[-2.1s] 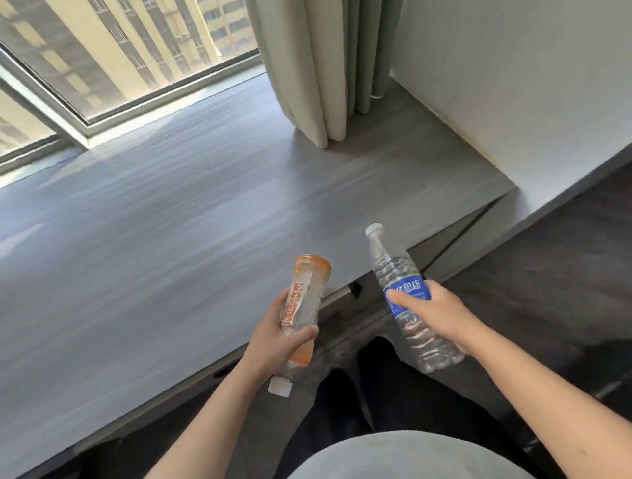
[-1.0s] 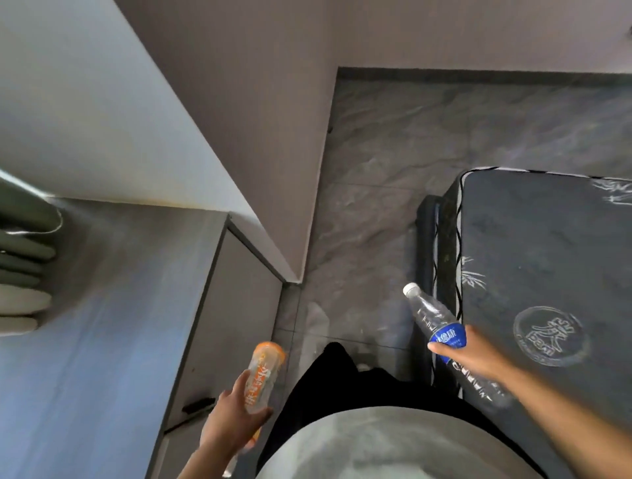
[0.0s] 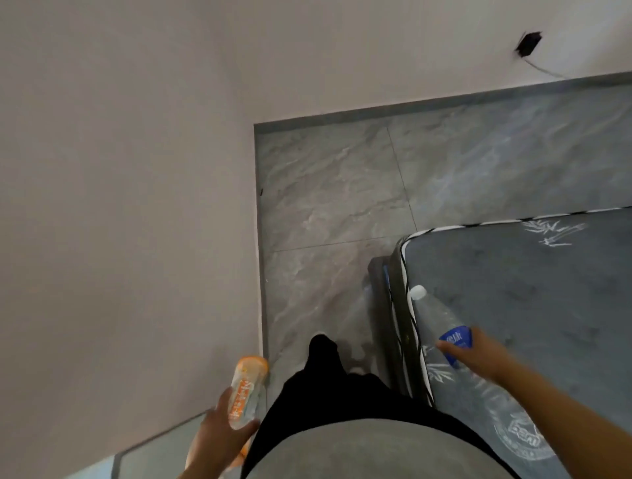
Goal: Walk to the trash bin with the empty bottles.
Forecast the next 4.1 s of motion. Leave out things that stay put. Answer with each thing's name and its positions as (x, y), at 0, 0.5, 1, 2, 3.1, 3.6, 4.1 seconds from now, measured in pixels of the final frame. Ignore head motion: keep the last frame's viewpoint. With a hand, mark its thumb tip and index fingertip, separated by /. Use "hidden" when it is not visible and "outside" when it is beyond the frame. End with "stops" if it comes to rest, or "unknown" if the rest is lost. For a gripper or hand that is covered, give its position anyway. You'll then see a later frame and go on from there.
orange-label plastic bottle: (242, 407) (244, 275) (270, 190) (356, 63) outside outside outside
clear blue-label water bottle: (461, 351) (449, 299) (450, 197) (472, 148) (542, 104) outside outside
left hand: (261, 422)/(230, 386) (260, 281)/(239, 258) (284, 195)/(264, 181) (361, 68)/(357, 60) outside outside outside
right hand: (435, 345)/(455, 349) (428, 296)/(448, 307) (434, 194)/(447, 202) (457, 145)/(459, 149) (540, 88)/(529, 114) outside outside

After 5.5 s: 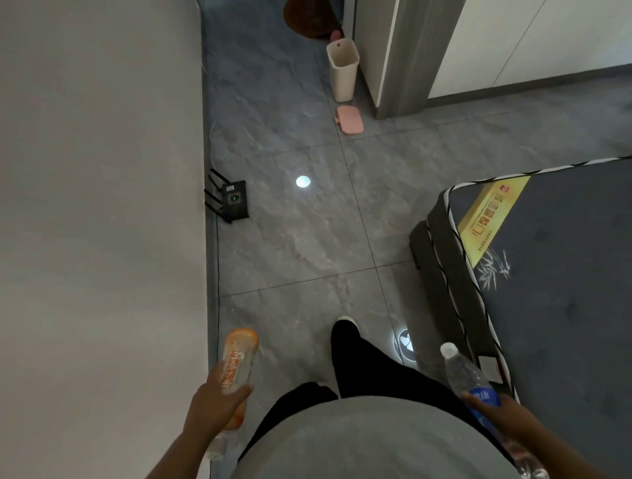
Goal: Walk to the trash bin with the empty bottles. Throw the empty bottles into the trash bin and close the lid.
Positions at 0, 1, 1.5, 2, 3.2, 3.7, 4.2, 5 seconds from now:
orange-label plastic bottle: (233, 380) (233, 202) (236, 156) (218, 109) (209, 17) outside outside (331, 40)
clear blue-label water bottle: (487, 407) (420, 201) (392, 106) (365, 85) (328, 14) (324, 15) outside (319, 36)
left hand: (252, 383)/(225, 360) (247, 177)/(225, 175) (253, 128)/(231, 134) (229, 80)/(211, 87) outside outside outside (326, 19)/(340, 20)
right hand: (463, 396)/(480, 415) (398, 181)/(420, 198) (374, 93)/(387, 101) (347, 67)/(365, 81) outside/(328, 9) outside/(323, 8) outside (321, 17)/(329, 33)

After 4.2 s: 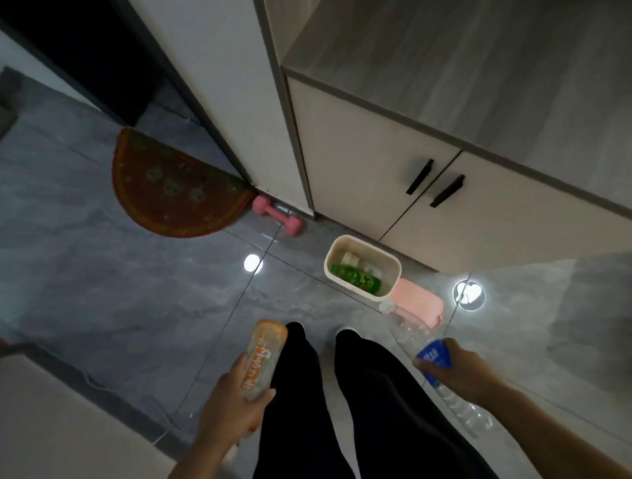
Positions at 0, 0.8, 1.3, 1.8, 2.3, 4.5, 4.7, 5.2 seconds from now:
orange-label plastic bottle: (257, 373) (337, 273) (361, 267) (365, 261) stops
clear blue-label water bottle: (436, 363) (374, 328) (380, 308) (376, 293) (365, 271) stops
pink trash bin lid: (416, 304) (416, 304) (416, 304) (416, 304) (416, 304) (417, 308) (414, 304) (441, 312)
left hand: (274, 393)/(247, 356) (332, 280)/(341, 254) (359, 269)/(367, 261) (356, 266)/(360, 257) (338, 265)/(341, 260) (323, 256)/(327, 242) (328, 253)/(331, 244) (333, 256)/(332, 245)
right hand: (412, 360)/(437, 349) (360, 315)/(382, 311) (367, 300)/(384, 293) (364, 288)/(379, 280) (357, 272)/(370, 258) (403, 316)/(403, 314) (407, 317)/(411, 316) (421, 322)/(429, 322)

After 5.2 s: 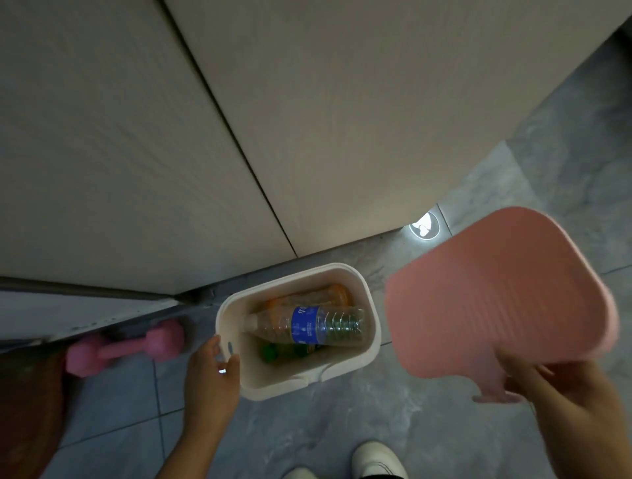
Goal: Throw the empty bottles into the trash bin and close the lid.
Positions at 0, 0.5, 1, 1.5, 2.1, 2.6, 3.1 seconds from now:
pink trash bin lid: (499, 296) (307, 329) (298, 331) stops
left hand: (235, 354)/(221, 336) (229, 355)/(236, 340) (228, 346)/(223, 326) (225, 347)/(226, 332) (233, 357)/(219, 336) (238, 359)/(222, 339) (233, 361)/(236, 342)
right hand: (492, 353)/(508, 342) (331, 359)/(342, 352) (356, 335)/(373, 317) (354, 328)/(371, 301) (352, 330)/(368, 297) (356, 332)/(370, 299) (362, 335)/(376, 313)

